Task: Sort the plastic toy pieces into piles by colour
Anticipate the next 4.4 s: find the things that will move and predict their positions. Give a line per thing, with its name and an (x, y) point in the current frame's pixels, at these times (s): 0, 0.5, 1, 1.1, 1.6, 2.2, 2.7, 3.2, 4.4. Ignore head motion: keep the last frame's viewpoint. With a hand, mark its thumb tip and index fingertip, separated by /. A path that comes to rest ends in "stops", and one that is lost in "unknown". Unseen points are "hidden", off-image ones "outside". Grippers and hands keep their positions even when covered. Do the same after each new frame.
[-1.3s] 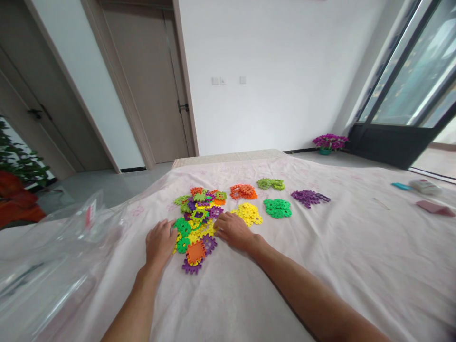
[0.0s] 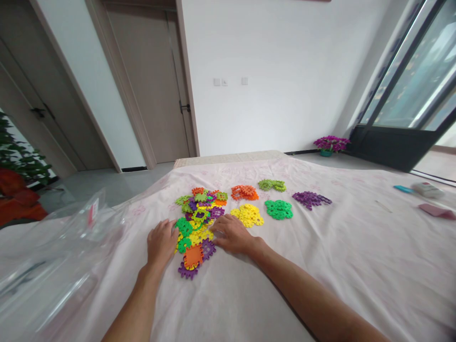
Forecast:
yellow flower-shaped disc: (207, 235) (207, 235) (231, 214) (243, 210) hidden hidden hidden hidden hidden
purple toothed piece: (207, 249) (207, 249) (207, 249) (207, 249) (203, 251) (216, 223) (279, 193) hidden hidden
right hand: (213, 243)/(210, 233) (210, 242)/(210, 232) (233, 210)/(231, 211) (241, 206)/(239, 205) (202, 260)/(201, 240) (222, 221)/(222, 218) (282, 193)/(285, 193) unknown

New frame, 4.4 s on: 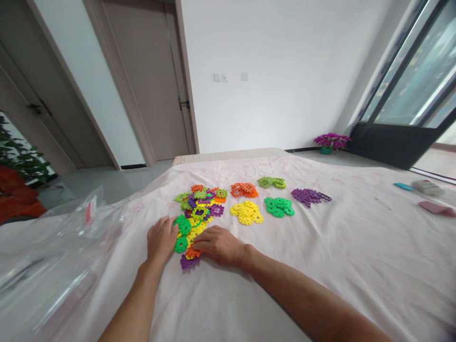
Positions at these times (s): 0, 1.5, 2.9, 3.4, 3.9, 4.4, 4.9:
purple square toothed piece: (217, 210) (216, 212) (298, 193) (298, 193) hidden hidden hidden
yellow flower-shaped disc: (205, 234) (205, 234) (205, 234) (205, 234) (205, 232) (222, 217) (242, 206)
right hand: (199, 254)/(192, 253) (216, 223)/(218, 215) (279, 187)/(281, 185) (219, 227)/(214, 225) (204, 241)/(207, 236) (224, 216)/(220, 214) (245, 201)/(239, 197)

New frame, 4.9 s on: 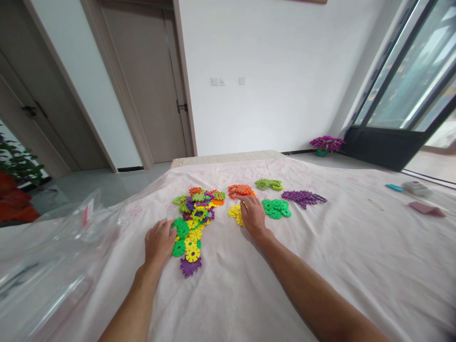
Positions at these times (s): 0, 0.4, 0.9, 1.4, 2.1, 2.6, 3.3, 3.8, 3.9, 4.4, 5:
green flower-shaped disc: (182, 230) (182, 230) (182, 230) (182, 230) (182, 230) (182, 230) (182, 230) (182, 230) (184, 230) (189, 231) (203, 236)
left hand: (173, 228)/(174, 221) (173, 228)/(174, 221) (173, 228)/(174, 221) (173, 228)/(174, 221) (173, 228)/(174, 221) (173, 228)/(174, 221) (173, 228)/(174, 221) (174, 228)/(175, 221) (175, 227)/(176, 221) (182, 229)/(181, 219) (192, 230)/(190, 218)
right hand: (242, 203)/(237, 199) (228, 218)/(220, 217) (223, 227)/(215, 224) (219, 230)/(213, 226) (218, 231)/(213, 231) (218, 231)/(213, 232) (218, 231)/(213, 231) (207, 246)/(199, 230) (204, 250)/(196, 233) (206, 243)/(204, 242) (204, 247)/(199, 234)

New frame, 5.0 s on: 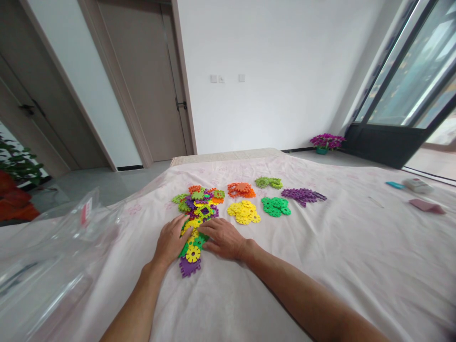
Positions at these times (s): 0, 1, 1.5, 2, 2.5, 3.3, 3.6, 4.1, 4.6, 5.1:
green flower-shaped disc: (202, 235) (208, 234) (208, 233) (215, 229) (220, 212) (275, 195) hidden hidden hidden hidden
green flower-shaped disc: (199, 241) (199, 241) (199, 241) (199, 241) (199, 241) (199, 241) (199, 241) (199, 241) (200, 242) (212, 230)
right hand: (203, 246)/(198, 233) (205, 244)/(203, 236) (207, 237)/(206, 236) (216, 222)/(212, 224) (226, 214)/(221, 208) (281, 192)/(276, 189) (266, 193)/(259, 191) (209, 245)/(197, 236) (205, 250)/(200, 247) (214, 229)/(208, 228)

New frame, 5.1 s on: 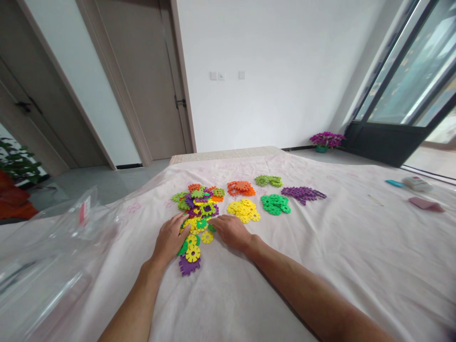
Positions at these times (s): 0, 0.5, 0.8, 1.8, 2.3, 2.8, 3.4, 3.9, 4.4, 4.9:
green flower-shaped disc: (212, 228) (238, 200) (271, 191) hidden hidden hidden hidden hidden hidden hidden
lime green square frame piece: (207, 209) (207, 209) (207, 209) (207, 209) (213, 215) (216, 217) stops
right hand: (214, 227)/(208, 226) (242, 198)/(237, 195) (276, 188)/(272, 185) (212, 234)/(204, 219) (214, 226)/(208, 220) (223, 217)/(218, 210) (223, 215)/(221, 212) (223, 218)/(219, 212) (222, 217)/(219, 213) (223, 214)/(222, 216)

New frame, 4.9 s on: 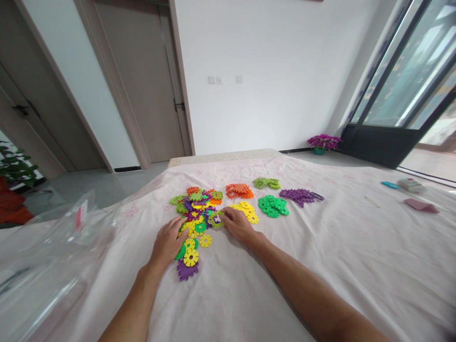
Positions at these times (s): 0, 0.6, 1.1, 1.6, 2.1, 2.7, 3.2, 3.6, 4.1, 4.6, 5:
lime green square frame piece: (217, 219) (236, 196) (244, 196) (262, 190) stops
yellow flower-shaped disc: (205, 240) (205, 240) (205, 240) (205, 240) (205, 240) (204, 240) (207, 235) (218, 222) (221, 220) stops
right hand: (221, 217)/(220, 219) (240, 198)/(239, 197) (247, 198)/(247, 194) (253, 196)/(254, 190) (223, 219)/(216, 217) (204, 249)/(204, 242) (210, 233)/(210, 235) (219, 219)/(217, 219) (219, 221)/(215, 221) (206, 250)/(202, 245) (207, 245)/(201, 238)

